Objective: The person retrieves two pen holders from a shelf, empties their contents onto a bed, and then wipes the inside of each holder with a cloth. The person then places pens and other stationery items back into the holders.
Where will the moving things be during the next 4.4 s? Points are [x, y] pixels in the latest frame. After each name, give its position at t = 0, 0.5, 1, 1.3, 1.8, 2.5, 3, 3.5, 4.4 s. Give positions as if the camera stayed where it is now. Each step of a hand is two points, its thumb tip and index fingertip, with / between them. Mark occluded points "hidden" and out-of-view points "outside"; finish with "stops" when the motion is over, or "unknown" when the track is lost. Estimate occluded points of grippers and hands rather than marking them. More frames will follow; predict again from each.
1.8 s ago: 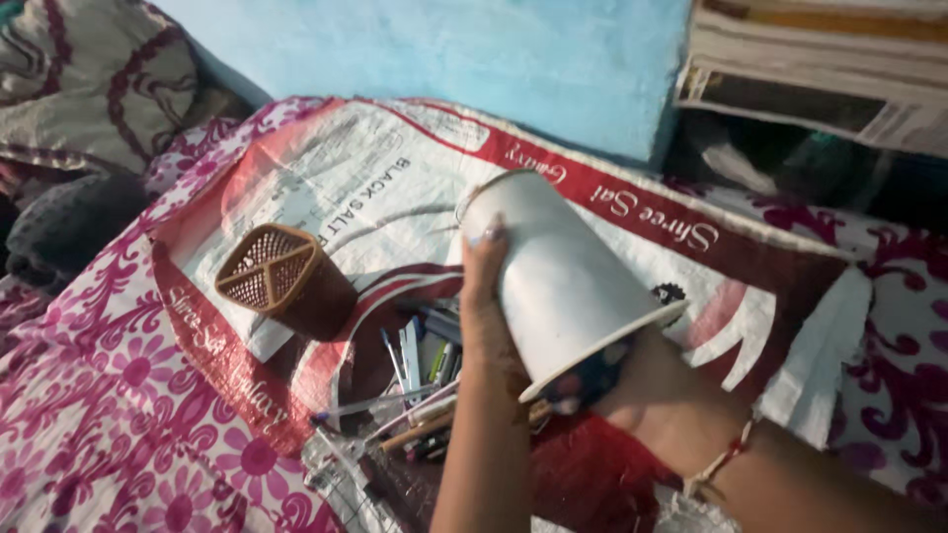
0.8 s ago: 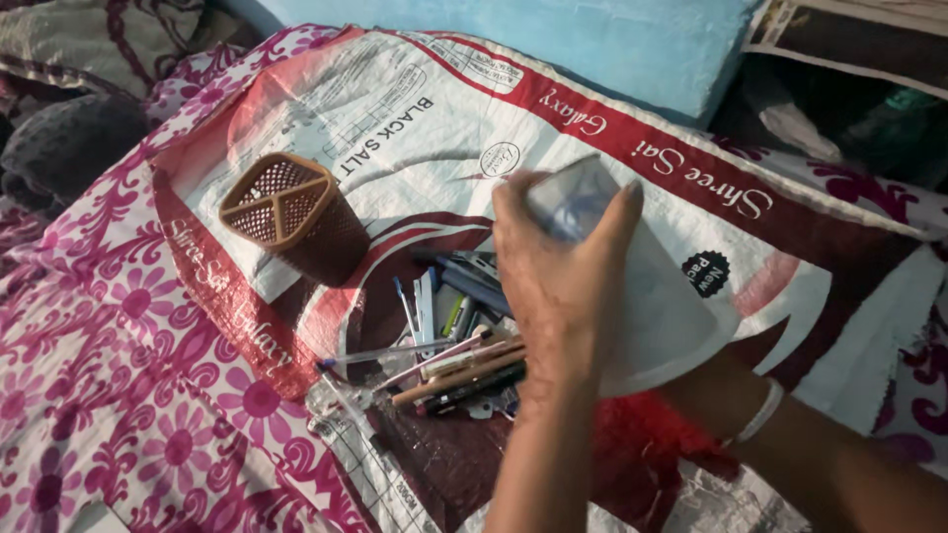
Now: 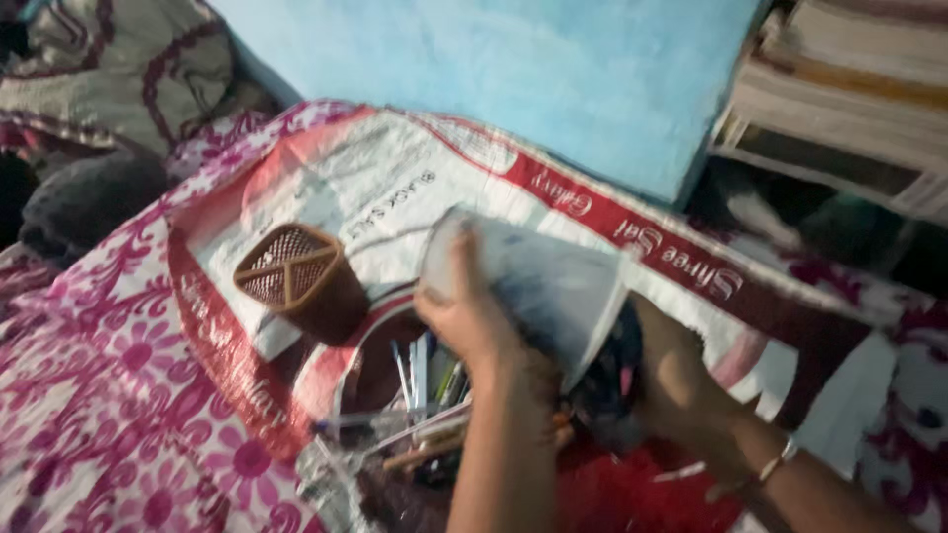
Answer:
white plastic cup holder: [533, 296] [570, 264] [572, 308] [543, 282] [580, 245] [676, 383] [566, 289] [537, 240] [536, 248]
navy polka-dot cloth: [610, 378] [694, 347] [678, 287] [599, 244] [528, 278] [753, 316] [692, 277] [674, 328] [666, 353]
left hand: [461, 225]/[432, 250] [551, 228]/[446, 209] [640, 306]/[529, 209] [520, 258]/[478, 275] [486, 240]/[547, 265] [623, 251]/[580, 323] [478, 220]/[484, 285] [579, 253]/[574, 239] [555, 261]/[556, 245]
right hand: [609, 311]/[583, 320] [672, 297]/[630, 265] [651, 269]/[645, 220] [607, 278]/[622, 211] [552, 341]/[554, 258] [646, 253]/[631, 251] [693, 248]/[696, 251] [685, 321]/[693, 260] [705, 145]/[696, 142]

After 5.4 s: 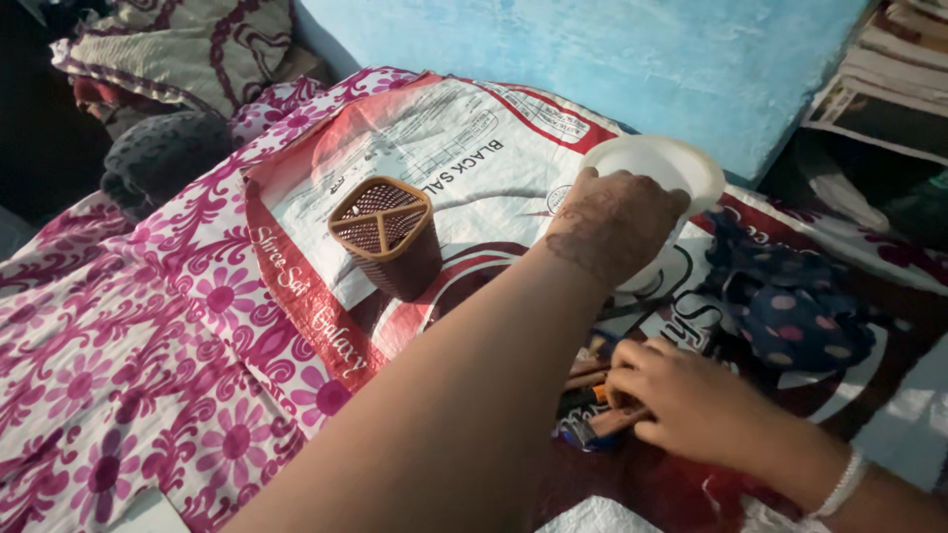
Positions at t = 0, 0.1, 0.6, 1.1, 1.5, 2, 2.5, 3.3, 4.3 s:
white plastic cup holder: [652, 200] [657, 197] [663, 208] [654, 196] [662, 212] [661, 217] [658, 219] [670, 216] [670, 216]
navy polka-dot cloth: [792, 303] [792, 303] [792, 303] [792, 303] [792, 303] [792, 303] [792, 303] [792, 303] [792, 282]
copper cosmetic pencil with black ends: [615, 420] [624, 401] [729, 156] [643, 211] stops
pale pink cosmetic pencil: hidden hidden [582, 393] [582, 393] [577, 394] [791, 149] [686, 213] stops
tan wooden pencil: [578, 409] [578, 409] [578, 409] [578, 409] [578, 409] [578, 409] [613, 343] [657, 198] [617, 200]
thick navy pen with gold band: [609, 338] [609, 338] [609, 338] [609, 338] [609, 338] [609, 338] [609, 338] [609, 338] [672, 305]
left hand: [656, 214]/[670, 209] [669, 224]/[674, 199] [659, 257]/[624, 137] [665, 221]/[590, 158] [682, 264]/[599, 156] [575, 244]/[577, 197] [608, 376]/[607, 370] [645, 146]/[653, 130] [649, 348]/[643, 342]
right hand: [635, 421]/[614, 389] [642, 408]/[619, 384] [752, 164]/[727, 139] [638, 359]/[618, 340] [611, 390]/[606, 371] [840, 142]/[840, 123] [724, 211]/[721, 165] [773, 193]/[763, 164] [773, 260]/[782, 209]

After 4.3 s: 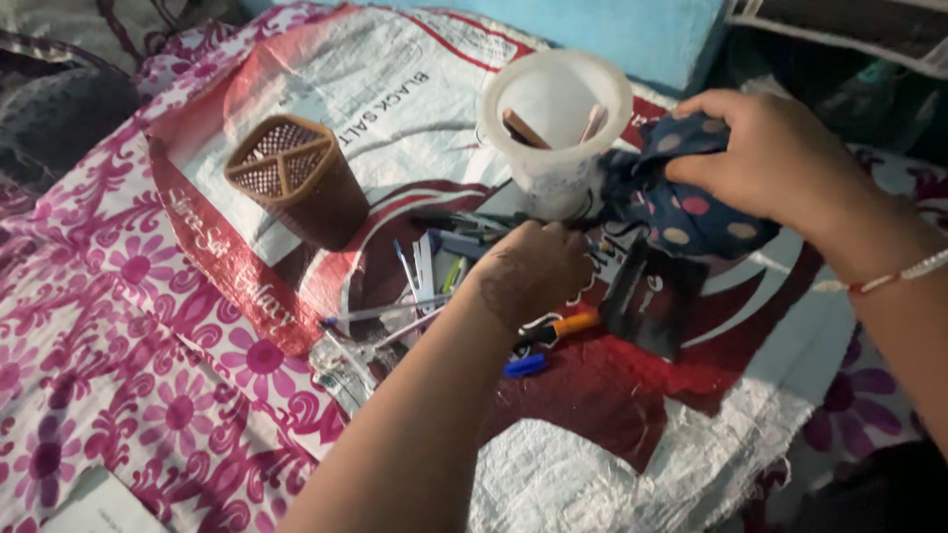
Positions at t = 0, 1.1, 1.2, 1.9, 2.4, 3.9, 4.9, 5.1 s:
white plastic cup holder: [557, 136] [557, 136] [570, 143] [518, 96] [529, 92] stops
navy polka-dot cloth: [689, 192] [693, 202] [692, 204] [673, 179] [659, 183] [654, 176] [705, 143] [667, 143]
thick navy pen with gold band: [581, 231] hidden hidden [537, 62] stops
slim black pen: hidden hidden hidden hidden hidden [499, 100] [494, 124] [494, 124]
black pen: hidden hidden hidden hidden hidden hidden [580, 200] [587, 114]
left hand: [571, 277]/[566, 272] [594, 122]/[581, 76] [597, 118]/[575, 79] [549, 131]/[547, 15] [547, 177]/[560, 165] [499, 90]/[496, 82] [587, 197]/[586, 182] [603, 157]/[598, 133]
right hand: [678, 174]/[685, 121] [681, 195]/[689, 150] [682, 195]/[691, 150] [677, 165]/[686, 115] [655, 181]/[669, 129] [647, 190]/[655, 134] [704, 104]/[711, 79] [663, 99]/[650, 57]

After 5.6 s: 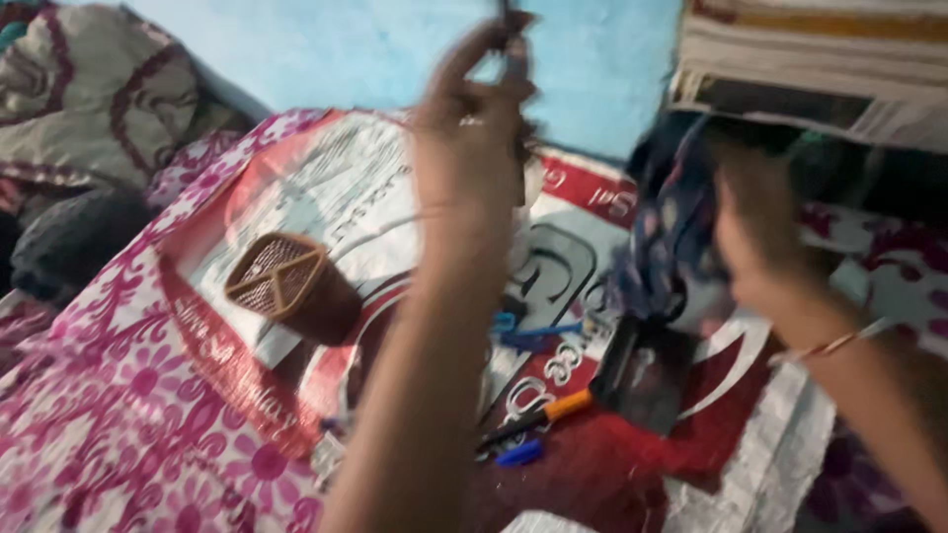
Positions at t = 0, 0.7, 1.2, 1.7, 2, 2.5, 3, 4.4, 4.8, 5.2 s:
navy polka-dot cloth: [674, 230] [758, 227] [701, 234] [688, 226] [659, 246] [627, 291] [563, 318] [675, 259] [638, 276] [597, 298]
black pen: [514, 81] [654, 251] [458, 106] hidden hidden hidden hidden [468, 188] stops
dark blue-purple pen: [519, 338] [519, 338] [519, 338] [519, 338] [519, 338] [446, 301] [542, 255] [203, 255] [221, 253] [248, 272]
left hand: [524, 47]/outside [671, 283]/[655, 242] [480, 114]/[466, 106] [480, 132]/[471, 82] [534, 252]/[535, 242] [506, 318]/[477, 313] [570, 316]/[553, 300] [240, 230]/[231, 230] [238, 248]/[216, 254] [325, 259]/[288, 204]
right hand: [673, 134]/[640, 143] [784, 120]/[786, 128] [690, 158]/[686, 171] [662, 170]/[669, 177] [633, 185]/[647, 172] [601, 239]/[613, 214] [552, 297]/[519, 281] [719, 148]/[687, 169] [662, 175]/[630, 204] [587, 216]/[567, 227]

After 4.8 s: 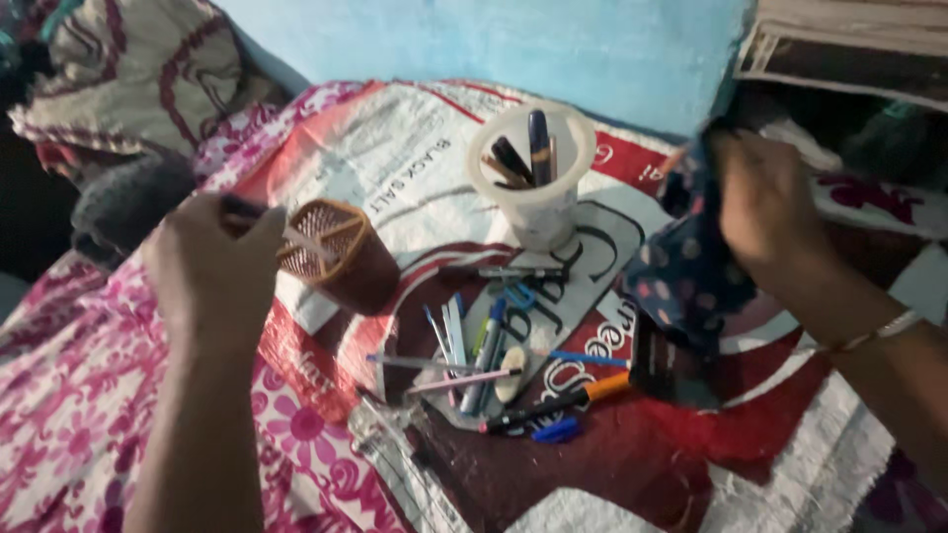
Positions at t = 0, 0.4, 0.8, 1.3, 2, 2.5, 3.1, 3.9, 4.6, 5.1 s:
white plastic cup holder: [535, 178] [535, 178] [535, 178] [535, 178] [535, 178] [535, 178] [535, 178] [535, 178] [543, 156] [534, 172]
navy polka-dot cloth: [689, 252] [647, 271] [664, 253] [734, 222] [643, 265] [663, 283] [688, 286] [677, 277] stops
dark blue-purple pen: [259, 219] [285, 240] [312, 262] stops
flat black packet: [674, 363] [674, 363] [674, 363] [709, 350] [591, 310] [617, 303] [660, 342] [630, 268] [546, 88] [542, 153]
left hand: [275, 215]/[253, 221] [360, 228]/[324, 170] [537, 309]/[539, 285] [699, 356]/[647, 334] [567, 300]/[568, 284] [594, 296]/[596, 266] [651, 334]/[651, 319] [590, 279]/[612, 252] [535, 157]/[530, 138] [564, 192]/[562, 179]
right hand: [720, 142]/[681, 174] [634, 186]/[611, 198] [669, 157]/[646, 161] [708, 107]/[725, 106] [615, 302]/[593, 274] [634, 299]/[627, 275] [664, 254]/[664, 229] [629, 283]/[612, 253] [568, 82]/[576, 54] [548, 140]/[536, 132]

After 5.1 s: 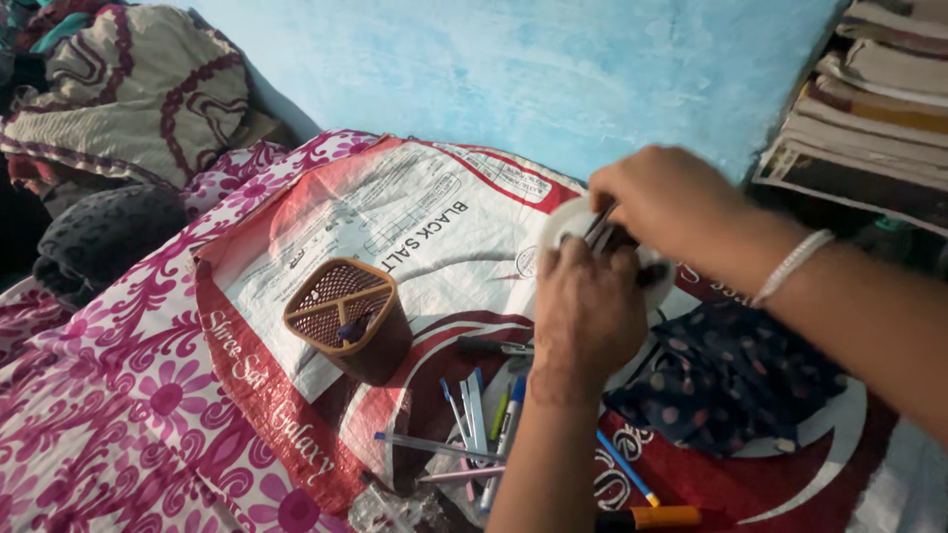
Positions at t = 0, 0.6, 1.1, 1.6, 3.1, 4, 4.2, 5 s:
white plastic cup holder: [600, 252] [572, 246] [572, 241] [562, 253] [526, 236] [537, 225] [519, 232] [509, 245]
brown mesh pen holder: [348, 318] [348, 318] [348, 318] [348, 318] [346, 297] [402, 281] [435, 288] [414, 305]
flat black packet: [604, 232] [564, 208] [529, 222] stops
left hand: [628, 275]/[625, 261] [586, 223]/[546, 208] [555, 205]/[544, 198] [505, 251]/[463, 191] [443, 341]/[401, 226] [441, 316]/[349, 226] [466, 331]/[394, 231] [427, 351]/[366, 254]
right hand: [609, 220]/[595, 210] [559, 201]/[552, 202] [659, 248]/[634, 230] [649, 358]/[642, 306] [528, 291]/[582, 187] [532, 257]/[569, 185] [522, 267]/[546, 190] [520, 249]/[546, 226]

